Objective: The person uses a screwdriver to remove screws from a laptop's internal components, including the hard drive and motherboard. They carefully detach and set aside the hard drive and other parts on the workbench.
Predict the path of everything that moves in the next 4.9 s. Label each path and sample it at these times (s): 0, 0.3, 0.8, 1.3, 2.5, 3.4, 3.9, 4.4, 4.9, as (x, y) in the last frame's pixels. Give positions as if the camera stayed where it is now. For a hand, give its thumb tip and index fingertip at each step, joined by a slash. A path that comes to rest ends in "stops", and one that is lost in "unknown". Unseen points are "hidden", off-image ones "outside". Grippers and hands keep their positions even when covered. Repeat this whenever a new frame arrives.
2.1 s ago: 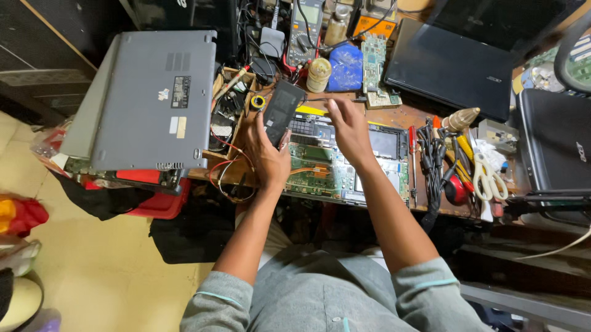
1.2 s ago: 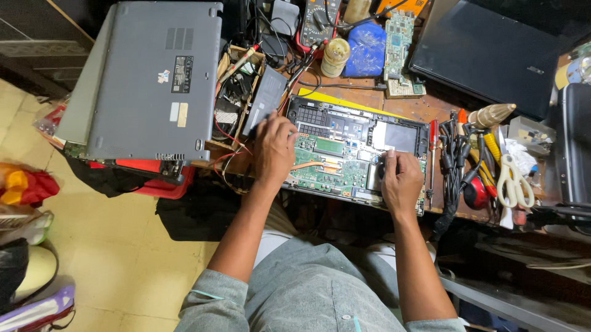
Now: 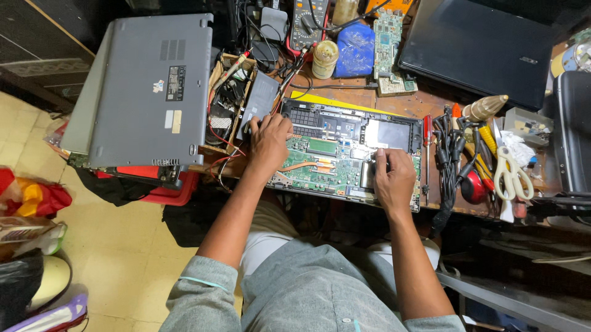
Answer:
left hand: (289, 134)/(286, 136) (282, 134)/(281, 133) (288, 134)/(284, 134) (288, 130)/(285, 132) (289, 131)/(282, 131) (291, 133)/(289, 135) (289, 132)/(287, 133) (306, 131)/(307, 134) (333, 155)/(335, 154)
right hand: (382, 149)/(376, 158) (380, 150)/(376, 158) (382, 150)/(376, 158) (381, 150)/(376, 158) (381, 151)/(377, 159) (383, 150)/(378, 157) (381, 151)/(377, 158) (380, 151)/(377, 159) (370, 151)/(369, 151)

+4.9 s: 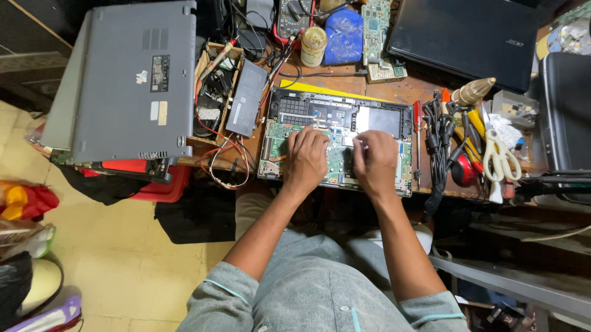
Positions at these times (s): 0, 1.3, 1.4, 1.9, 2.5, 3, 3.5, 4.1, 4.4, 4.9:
right hand: (361, 138)/(360, 139) (337, 141)/(336, 143) (337, 140)/(337, 143) (337, 137)/(338, 142) (336, 137)/(338, 141) (348, 129)/(349, 131) (340, 134)/(343, 133) stops

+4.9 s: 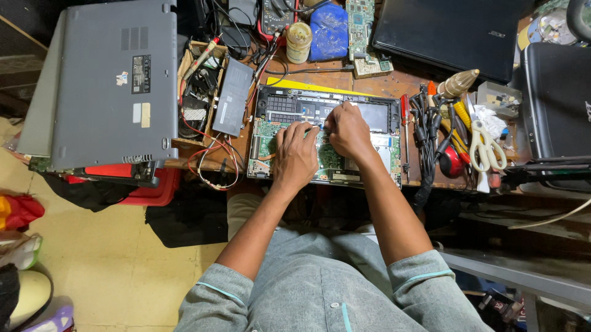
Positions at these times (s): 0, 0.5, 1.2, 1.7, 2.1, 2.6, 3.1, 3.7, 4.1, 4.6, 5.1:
red-handled screwdriver: (405, 135) (405, 135) (405, 135) (405, 135) (406, 130) (418, 120) (446, 153) (413, 164) (403, 167) (406, 158) (408, 160)
left hand: (311, 140)/(319, 131) (310, 141)/(318, 131) (313, 141)/(316, 133) (315, 140)/(317, 133) (331, 147)/(338, 138) (360, 169)/(360, 148) stops
right hand: (326, 128)/(330, 130) (362, 118)/(359, 120) (368, 127)/(367, 129) (409, 126)/(400, 129) (406, 148)/(410, 148) (419, 147)/(415, 141) (437, 137)/(434, 120) (445, 150)/(420, 160) (432, 155)/(406, 172) (435, 142)/(408, 161) (456, 160)/(413, 141)

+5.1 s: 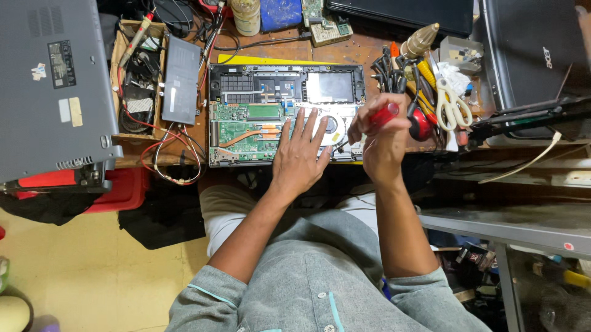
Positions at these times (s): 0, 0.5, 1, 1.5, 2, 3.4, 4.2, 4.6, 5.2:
red-handled screwdriver: (366, 129) (360, 124) (361, 130) (363, 126) (370, 124) (411, 113) (339, 129) (344, 124) (366, 71)
slim SSD with white label: hidden hidden hidden hidden hidden hidden (316, 153) (321, 148) (335, 88)
left hand: (330, 148)/(326, 120) (330, 147)/(326, 120) (331, 147)/(326, 120) (330, 149)/(326, 120) (329, 147)/(325, 120) (342, 136)/(336, 132) (319, 158)/(311, 148) (323, 155)/(314, 144) (299, 122)/(300, 116)
right hand: (416, 122)/(373, 108) (348, 128)/(347, 109) (343, 137)/(345, 132) (344, 137)/(343, 129) (348, 134)/(346, 130) (390, 116)/(390, 112) (328, 149)/(330, 144) (335, 144)/(335, 140) (352, 84)/(355, 81)

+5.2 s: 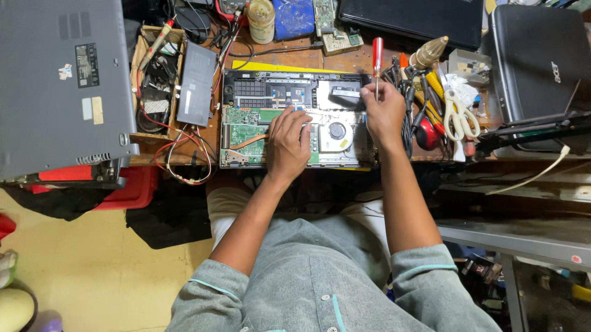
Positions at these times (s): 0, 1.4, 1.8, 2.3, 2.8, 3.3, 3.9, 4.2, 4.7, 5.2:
red-handled screwdriver: (377, 78) (408, 116) (400, 107) (391, 99) (393, 89) (383, 91) (389, 85) (388, 86) (386, 92) (408, 92)
slim SSD with white label: (345, 94) (335, 88) stops
right hand: (362, 91)/(365, 89) (399, 115)/(400, 115) (397, 106)/(395, 106) (385, 98)/(391, 98) (390, 69)/(412, 57) (410, 66)/(396, 70) (378, 95)/(370, 91) (374, 96)/(366, 89) (363, 102)/(362, 106) (381, 99)/(383, 94)

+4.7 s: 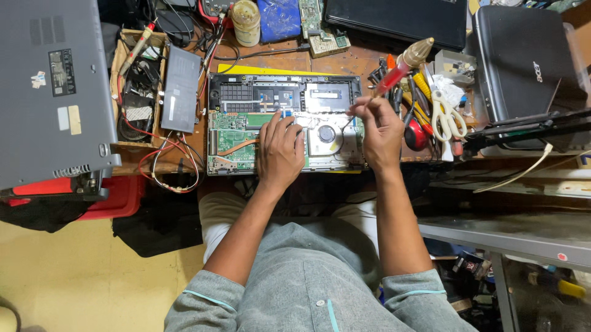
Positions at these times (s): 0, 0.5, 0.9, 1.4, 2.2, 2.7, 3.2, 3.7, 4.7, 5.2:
red-handled screwdriver: (374, 96) (396, 96) (372, 102) (354, 99) (328, 102) (343, 105) (339, 95) (334, 92) (331, 105) (331, 101)
left hand: (302, 134)/(299, 131) (306, 134)/(301, 127) (307, 136)/(303, 135) (307, 134)/(306, 128) (316, 117)/(315, 114) (326, 121)/(323, 122) (324, 119)/(320, 120) (319, 121)/(319, 117) (319, 125)/(318, 124) (319, 122)/(321, 114)
right hand: (352, 107)/(351, 110) (370, 103)/(371, 98) (350, 107)/(351, 104) (336, 107)/(336, 104) (315, 110)/(312, 103) (364, 79)/(360, 95) (359, 61)/(359, 64) (362, 58)/(334, 73) (360, 65)/(333, 86) (366, 65)/(332, 83)

